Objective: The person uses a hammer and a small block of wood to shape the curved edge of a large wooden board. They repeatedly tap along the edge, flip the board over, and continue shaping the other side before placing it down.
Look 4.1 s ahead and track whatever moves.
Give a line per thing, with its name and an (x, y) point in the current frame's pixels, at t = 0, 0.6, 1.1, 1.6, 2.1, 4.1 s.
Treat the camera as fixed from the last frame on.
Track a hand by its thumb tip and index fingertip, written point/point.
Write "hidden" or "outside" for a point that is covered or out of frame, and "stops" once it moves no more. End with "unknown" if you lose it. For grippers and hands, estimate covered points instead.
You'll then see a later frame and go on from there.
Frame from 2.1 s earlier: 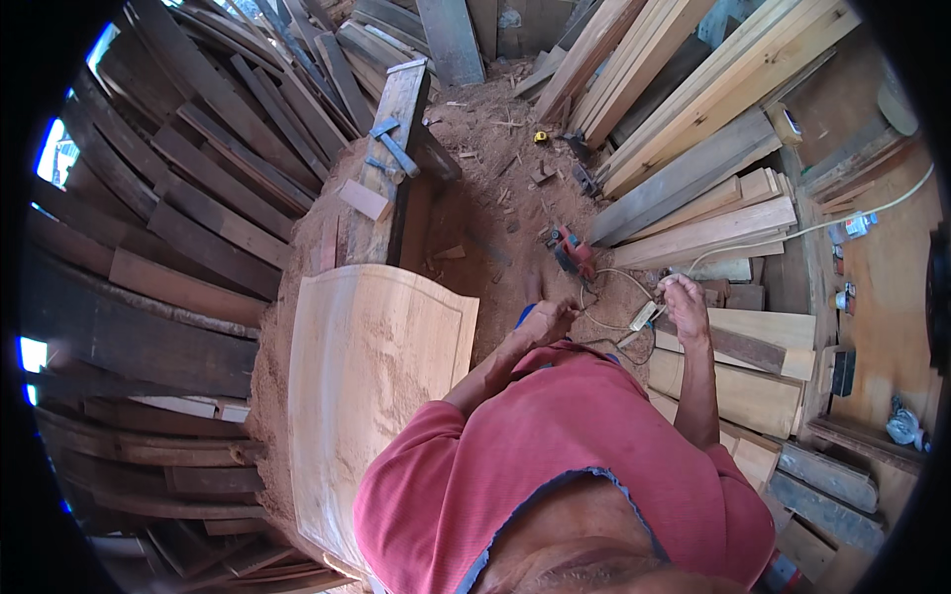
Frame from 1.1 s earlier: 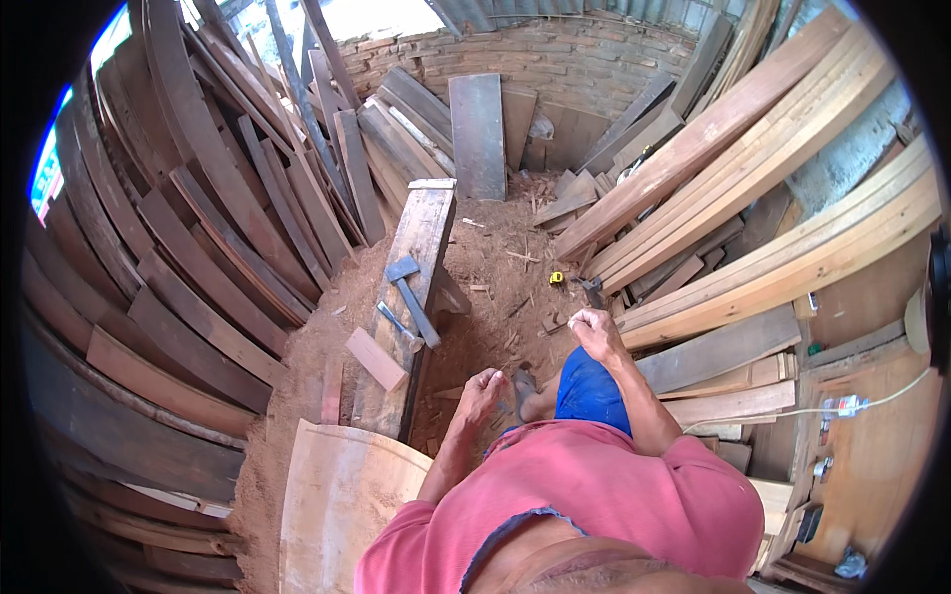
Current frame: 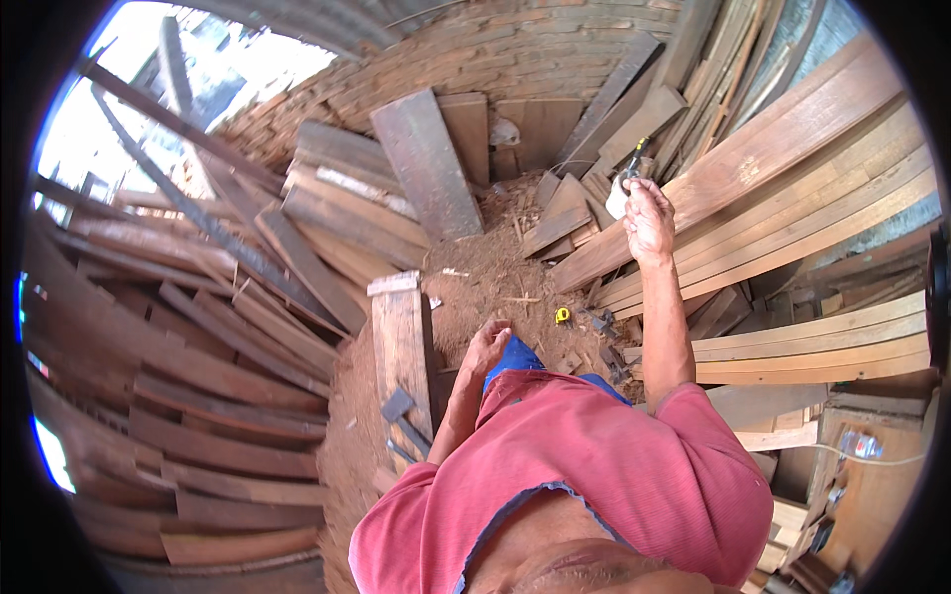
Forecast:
left hand: (508, 330)/(507, 325) (477, 220)/(476, 217) (466, 207)/(467, 204) (463, 206)/(464, 204) (467, 187)/(469, 182) (470, 27)/(475, 32)
right hand: (636, 183)/(630, 183) outside outside outside outside outside

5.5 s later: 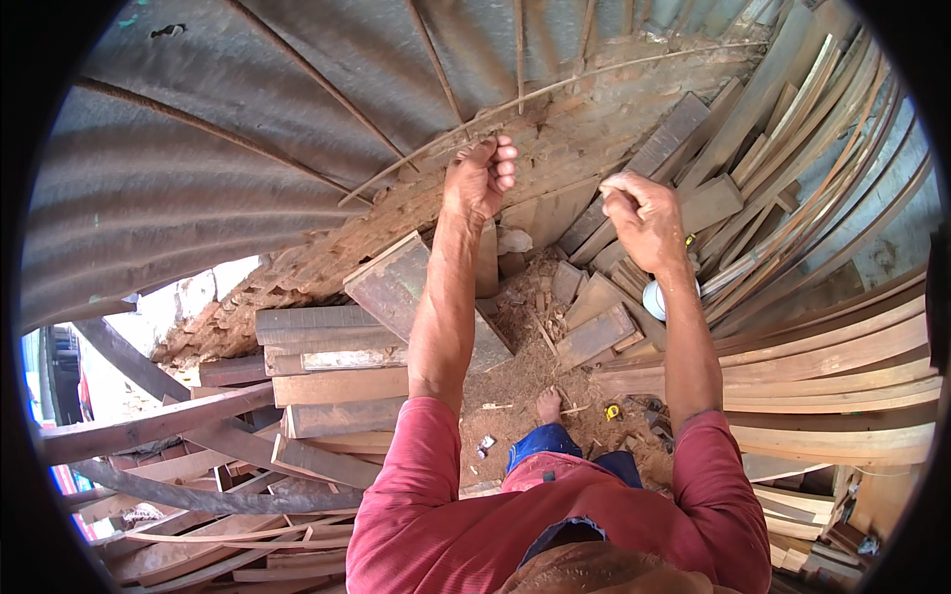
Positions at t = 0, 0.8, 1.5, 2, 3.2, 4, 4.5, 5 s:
left hand: (488, 137)/(503, 141) (510, 134)/(486, 139) (511, 234)/(521, 244) (546, 177)/(529, 183) (478, 115)/(533, 126) (486, 134)/(494, 135) (500, 103)/(538, 110) (534, 251)/(542, 257)
right hand: (613, 197)/(607, 188) (557, 135)/(554, 132) (552, 166)/(554, 150) (530, 229)/(528, 201) (577, 193)/(563, 190) (583, 210)/(576, 201) (575, 212)/(568, 202) (525, 144)/(527, 157)

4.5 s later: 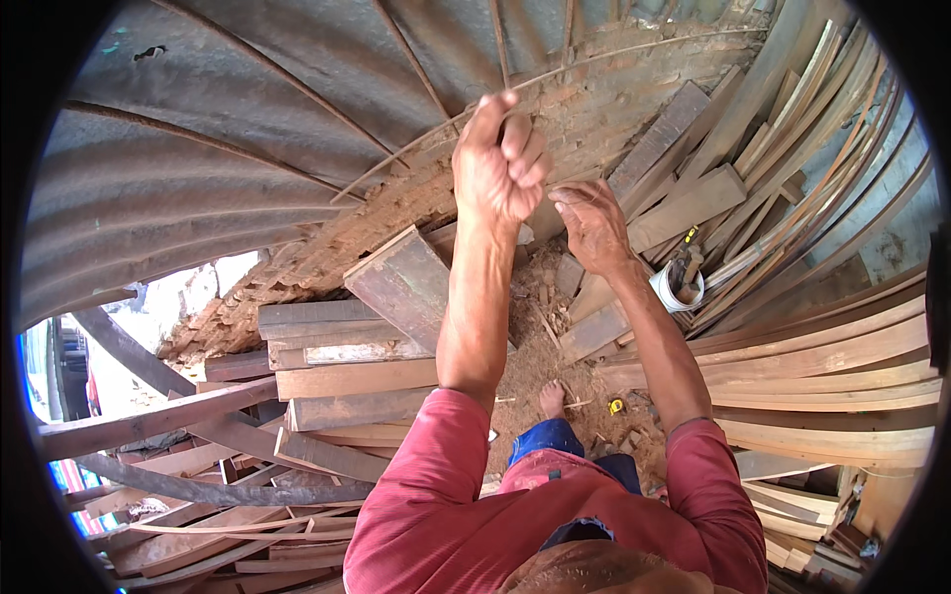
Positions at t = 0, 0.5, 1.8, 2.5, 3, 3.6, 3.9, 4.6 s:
thin wire: hidden (519, 202) (520, 211) (504, 223) (523, 255) hidden hidden hidden
left hand: (475, 94)/(512, 100) (525, 243)/(534, 248) (523, 258)/(535, 262) (507, 268)/(522, 270) (517, 266)/(528, 270) (515, 242)/(495, 235) (505, 368)/(506, 367) (598, 439)/(590, 441)
right hand: (564, 202)/(557, 192) (509, 134)/(512, 147) (491, 100)/(498, 102) (468, 121)/(469, 113) (522, 221)/(523, 220) (599, 291)/(599, 280) (640, 450)/(641, 454) (663, 486)/(661, 483)

